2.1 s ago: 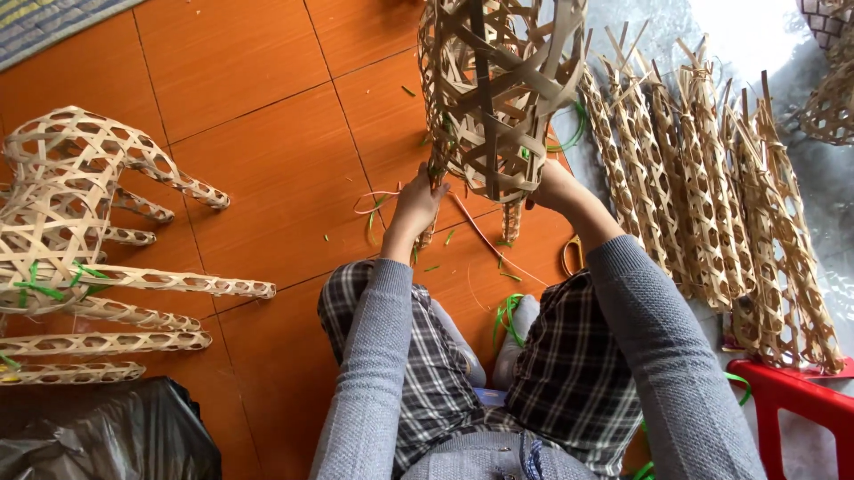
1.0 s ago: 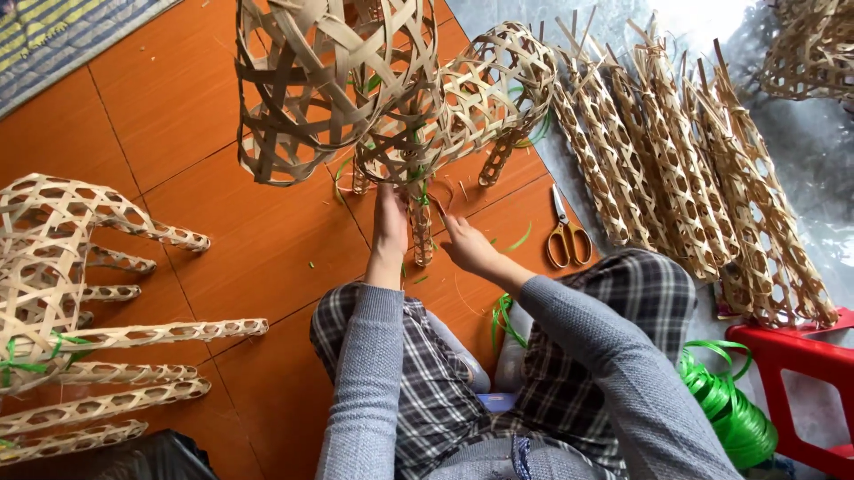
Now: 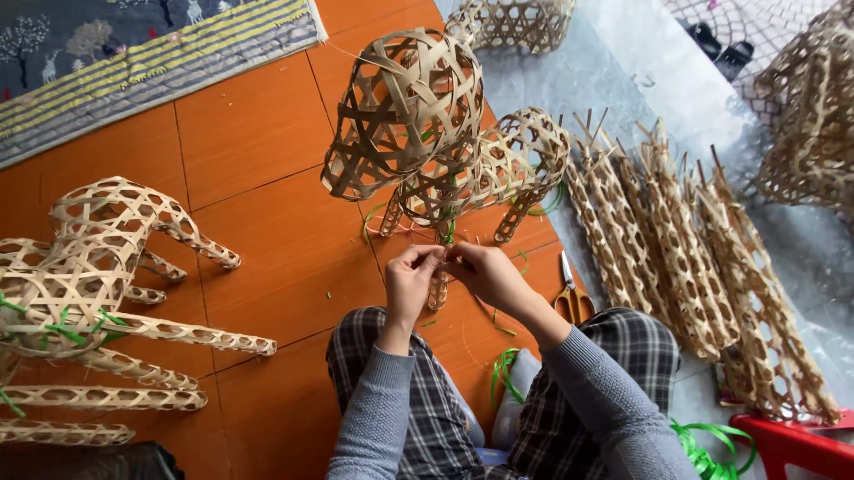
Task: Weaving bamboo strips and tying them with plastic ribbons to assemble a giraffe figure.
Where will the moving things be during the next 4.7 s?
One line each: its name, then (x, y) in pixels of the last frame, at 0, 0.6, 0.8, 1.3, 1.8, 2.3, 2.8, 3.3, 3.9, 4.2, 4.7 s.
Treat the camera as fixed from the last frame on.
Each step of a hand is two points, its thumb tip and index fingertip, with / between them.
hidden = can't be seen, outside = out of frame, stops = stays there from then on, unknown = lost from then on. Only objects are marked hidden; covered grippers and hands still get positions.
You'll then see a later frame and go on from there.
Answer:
woven bamboo giraffe figure with head: (440, 149) (440, 149) (440, 149) (438, 143) (439, 143) (447, 152) (445, 159) (440, 163) (438, 164) (446, 157) (459, 158)
short green plastic ribbon piece: (447, 251) (451, 213) (449, 216) (449, 220) (450, 219) hidden hidden hidden hidden hidden hidden
left hand: (445, 250)/(445, 250) (417, 216)/(418, 212) (418, 220)/(417, 212) (433, 204)/(442, 192) (433, 199)/(444, 194) (444, 196)/(452, 189) (450, 207)/(454, 220) (449, 215)/(455, 230) (433, 218)/(449, 196) (438, 213)/(458, 202) (433, 220)/(437, 226)
right hand: (446, 269)/(446, 261) (483, 217)/(486, 215) (472, 230)/(476, 229) (467, 229)/(475, 233) (460, 230)/(466, 234) (448, 223)/(444, 217) (462, 213)/(474, 204) (459, 217)/(458, 210) (455, 215)/(446, 214) (453, 216)/(446, 211) (450, 218)/(451, 229)

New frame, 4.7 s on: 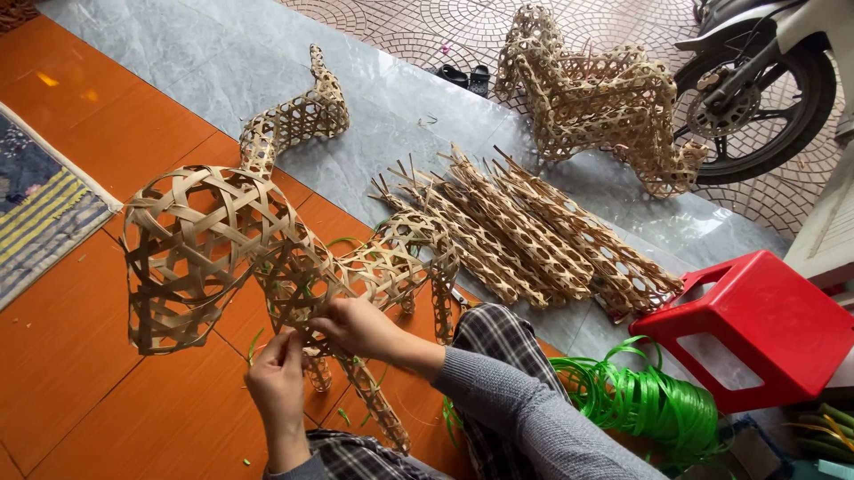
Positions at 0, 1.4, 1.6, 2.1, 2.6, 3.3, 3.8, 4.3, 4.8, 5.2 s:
woven bamboo giraffe figure with head: (291, 267) (289, 264) (288, 264) (290, 266) (291, 266) (290, 270) (279, 277) (272, 276) (276, 264) (281, 264)
short green plastic ribbon piece: hidden (316, 320) (313, 323) (305, 351) (318, 337) (305, 362) (291, 363) (293, 354) (293, 341) (292, 332)
left hand: (297, 334)/(305, 336) (317, 336)/(317, 327) (323, 336)/(316, 332) (319, 338)/(313, 334) (327, 337)/(312, 339) (302, 336)/(302, 340) (319, 343)/(325, 341) (304, 338)/(319, 354) (297, 340)/(301, 337) (306, 333)/(300, 337)
right hand: (310, 324)/(318, 332) (324, 328)/(329, 326) (309, 356)/(314, 352) (317, 332)/(314, 326) (319, 345)/(310, 326) (319, 318)/(326, 323) (329, 312)/(339, 308) (312, 321)/(314, 323) (299, 340)/(308, 333) (300, 328)/(308, 323)

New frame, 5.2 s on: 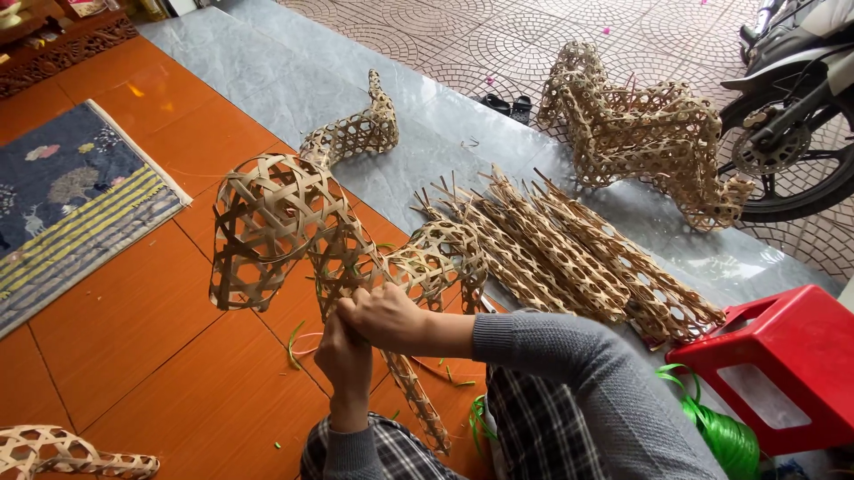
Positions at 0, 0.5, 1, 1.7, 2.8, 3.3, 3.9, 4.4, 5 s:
short green plastic ribbon piece: (347, 310) (347, 300) (360, 298) hidden hidden hidden hidden (352, 320) (355, 321)
left hand: (354, 317)/(349, 320) (359, 317)/(351, 311) (363, 325)/(356, 319) (360, 327)/(353, 331) (353, 322)/(349, 321) (353, 327)/(351, 326) (359, 327)/(355, 323) (345, 331)/(345, 336) (345, 335)/(346, 343)
right hand: (351, 311)/(357, 307) (359, 333)/(358, 332) (361, 327)/(344, 311) (380, 336)/(368, 334) (362, 325)/(346, 310) (363, 321)/(356, 315) (361, 318)/(368, 311) (364, 319)/(376, 312) (410, 397)/(431, 379)

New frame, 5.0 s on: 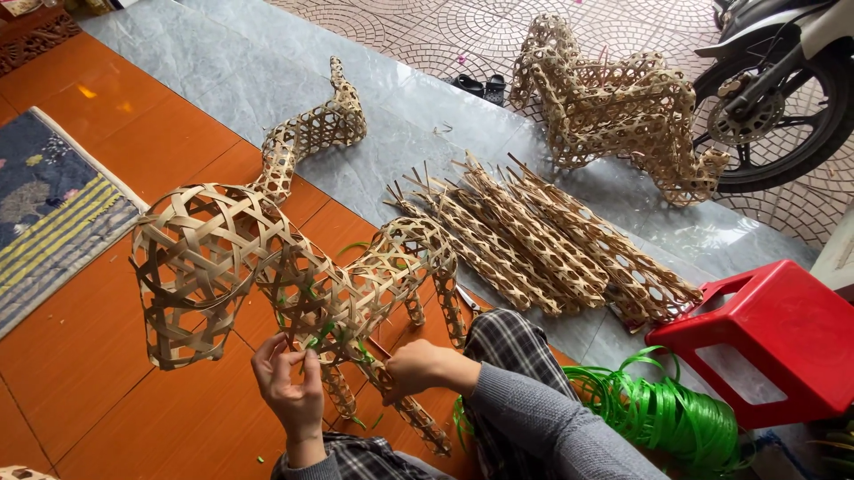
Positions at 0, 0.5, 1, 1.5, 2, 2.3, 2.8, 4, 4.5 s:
woven bamboo giraffe figure with head: (296, 276) (292, 273) (272, 303) (319, 273) (335, 265) (352, 259) (339, 256) (313, 262) (310, 259)
left hand: (307, 352)/(309, 360) (302, 354)/(305, 357) (303, 346)/(294, 332) (346, 350)/(331, 330) (344, 351)/(325, 342) (352, 342)/(326, 335) (347, 342)/(331, 337) (342, 337)/(328, 336) (344, 337)/(319, 331)
right hand: (382, 408)/(405, 385) (366, 394)/(372, 370) (384, 343)/(367, 328) (392, 319)/(385, 295) (383, 320)/(372, 293) (383, 320)/(374, 304) (383, 312)/(374, 308) (378, 315)/(382, 300) (378, 314)/(382, 297)

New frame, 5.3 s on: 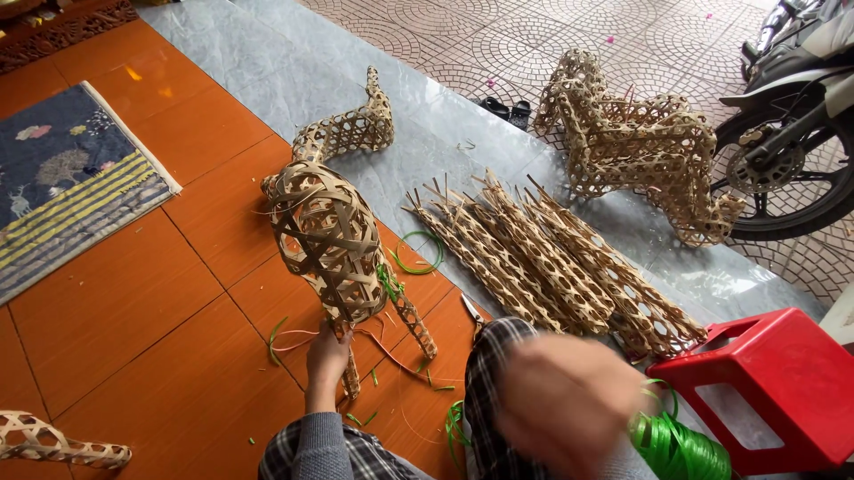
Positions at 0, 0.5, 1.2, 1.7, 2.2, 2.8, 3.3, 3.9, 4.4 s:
woven bamboo giraffe figure with head: (336, 251) (339, 247) (339, 247) (337, 246) (343, 245) (355, 253) (333, 253) (316, 251) (329, 242)
left hand: (348, 330)/(335, 323) (355, 330)/(334, 322) (356, 329)/(334, 318) (356, 338)/(333, 331) (349, 329)/(342, 329) (355, 338)/(338, 332) (352, 318)/(337, 312) (325, 308)/(341, 301) (295, 335)/(284, 330)

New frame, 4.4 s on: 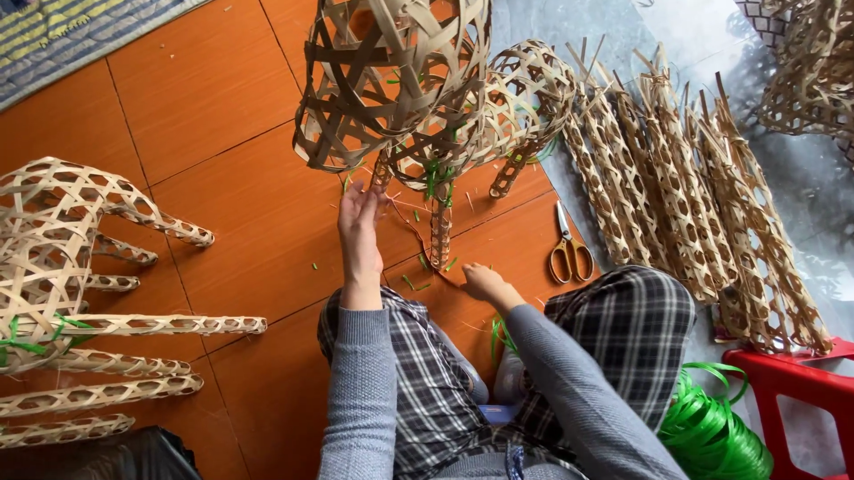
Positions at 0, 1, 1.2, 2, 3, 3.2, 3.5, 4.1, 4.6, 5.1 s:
woven bamboo giraffe figure with head: (430, 107) (430, 107) (430, 107) (430, 107) (430, 107) (430, 107) (430, 107) (430, 107) (433, 77) (427, 72)
short green plastic ribbon piece: hidden hidden hidden hidden hidden hidden hidden (477, 161) (486, 145) (503, 106)
left hand: (375, 193)/(363, 181) (448, 245)/(444, 236) (448, 251)/(440, 243) (357, 214)/(354, 208) unknown
right hand: (464, 288)/(467, 275) (478, 269)/(493, 263) (538, 213)/(547, 207) (490, 262)/(488, 246) (472, 271)/(483, 263) (438, 259)/(433, 252) (455, 199)/(450, 206) (500, 161)/(502, 158) (508, 144)/(507, 146) (521, 106)/(519, 114)

